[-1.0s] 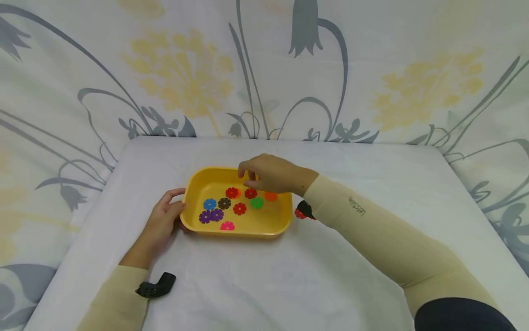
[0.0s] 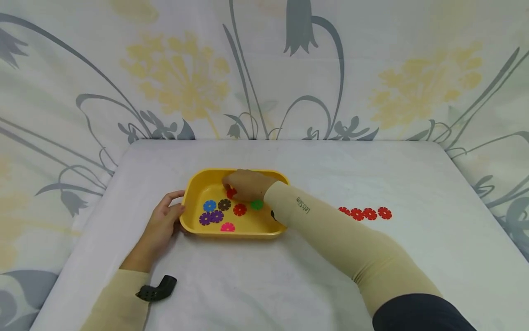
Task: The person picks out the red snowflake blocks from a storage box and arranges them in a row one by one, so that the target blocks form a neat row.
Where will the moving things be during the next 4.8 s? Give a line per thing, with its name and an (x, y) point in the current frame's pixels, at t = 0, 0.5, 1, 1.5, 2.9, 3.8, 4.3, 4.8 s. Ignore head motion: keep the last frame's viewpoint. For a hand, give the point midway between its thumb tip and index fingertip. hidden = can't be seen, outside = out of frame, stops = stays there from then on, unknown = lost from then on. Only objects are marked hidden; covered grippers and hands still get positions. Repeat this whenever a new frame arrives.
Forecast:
red snowflake block: (231, 192) (231, 192) (233, 191) (250, 169) (400, 212) stops
right hand: (231, 197) (234, 197) (234, 196) (253, 174) (399, 209) (381, 190) (262, 172) (233, 187)

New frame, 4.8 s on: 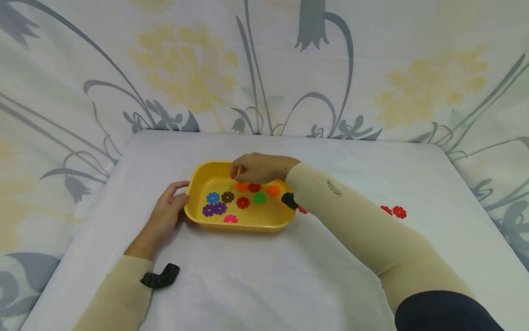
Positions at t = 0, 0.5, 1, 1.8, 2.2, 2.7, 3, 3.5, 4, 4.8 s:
red snowflake block: (255, 187) (255, 187) (253, 189) (244, 199) (243, 201) (258, 161) (333, 154) (418, 186) (416, 210) (416, 210)
right hand: (238, 180) (243, 185) (246, 187) (247, 199) (246, 200) (262, 161) (333, 150) (415, 184) (414, 210) (346, 173)

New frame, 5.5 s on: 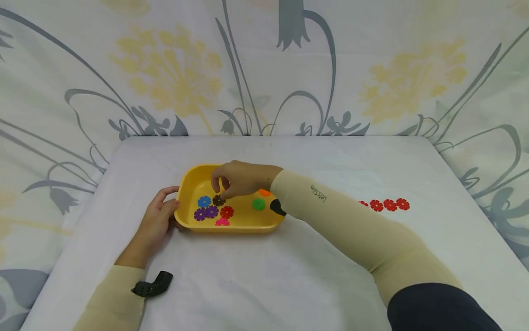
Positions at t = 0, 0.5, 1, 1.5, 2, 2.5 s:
red snowflake block: (226, 212) (225, 212) (223, 210) (256, 160) (394, 167) (418, 201)
right hand: (223, 197) (226, 212) (226, 210) (258, 161) (392, 164) (417, 198)

